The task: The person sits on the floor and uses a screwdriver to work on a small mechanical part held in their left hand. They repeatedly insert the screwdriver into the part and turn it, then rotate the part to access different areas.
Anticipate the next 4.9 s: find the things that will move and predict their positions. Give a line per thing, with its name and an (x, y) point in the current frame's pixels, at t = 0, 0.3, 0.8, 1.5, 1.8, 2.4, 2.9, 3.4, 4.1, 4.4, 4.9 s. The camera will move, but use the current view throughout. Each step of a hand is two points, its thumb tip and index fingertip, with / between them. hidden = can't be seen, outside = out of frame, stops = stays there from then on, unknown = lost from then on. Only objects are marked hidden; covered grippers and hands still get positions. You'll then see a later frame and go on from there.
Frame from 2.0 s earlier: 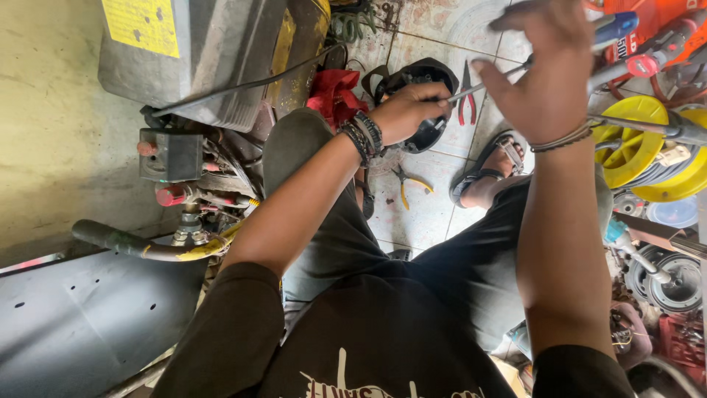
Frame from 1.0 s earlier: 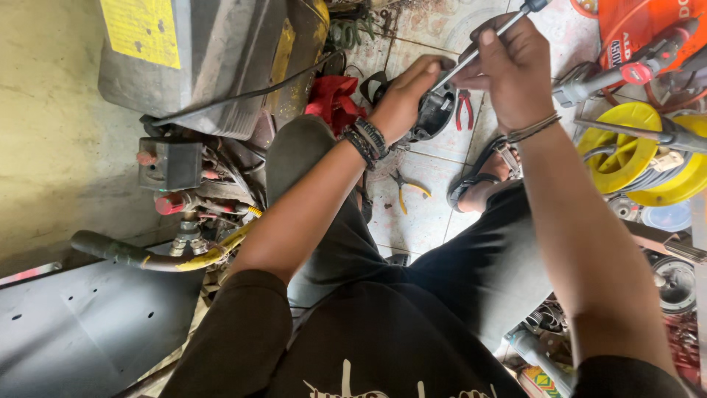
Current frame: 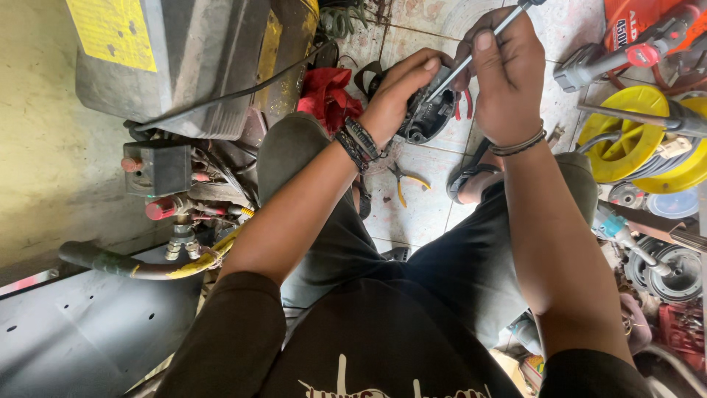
long screwdriver with grey and blue handle: (508, 20) (495, 24) (499, 25) (499, 25) (493, 28) (489, 32) (497, 27) (488, 31) (496, 26) (498, 25) (490, 31)
right hand: (485, 31)/(475, 41) (466, 40)/(464, 48) (466, 43)/(468, 50) (466, 46)/(465, 51) (461, 52)/(458, 54) (457, 56)/(455, 58) (465, 48)/(464, 48) (452, 59)/(452, 57) (460, 48)/(462, 50) (462, 49)/(463, 52) (454, 56)/(455, 59)

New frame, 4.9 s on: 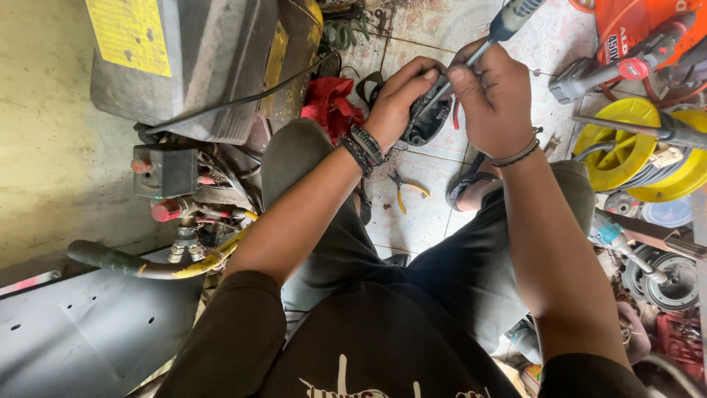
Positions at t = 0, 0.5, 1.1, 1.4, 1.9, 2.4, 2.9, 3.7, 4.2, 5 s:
left hand: (432, 76)/(443, 78) (432, 73)/(448, 74) (431, 74)/(446, 73) stops

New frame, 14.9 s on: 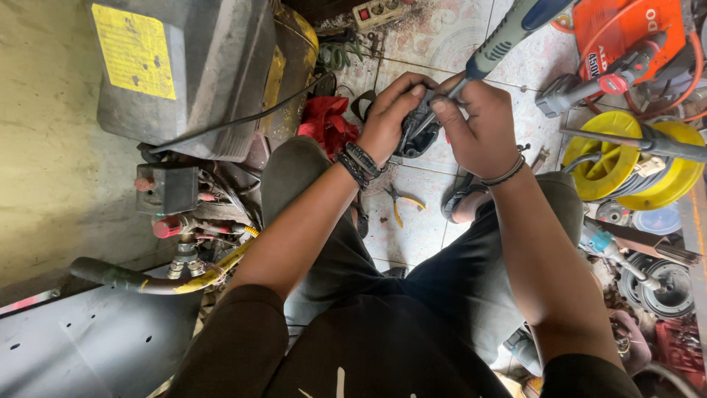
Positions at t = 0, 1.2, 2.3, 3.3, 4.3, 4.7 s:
long screwdriver with grey and blue handle: (473, 73) (464, 75) (466, 76) (458, 79) (452, 84) (459, 78)
right hand: (438, 100)/(439, 101) (432, 102)/(431, 98) (432, 104)/(433, 101) (426, 106)/(427, 103) (421, 114)/(422, 109) (427, 107)/(428, 104)

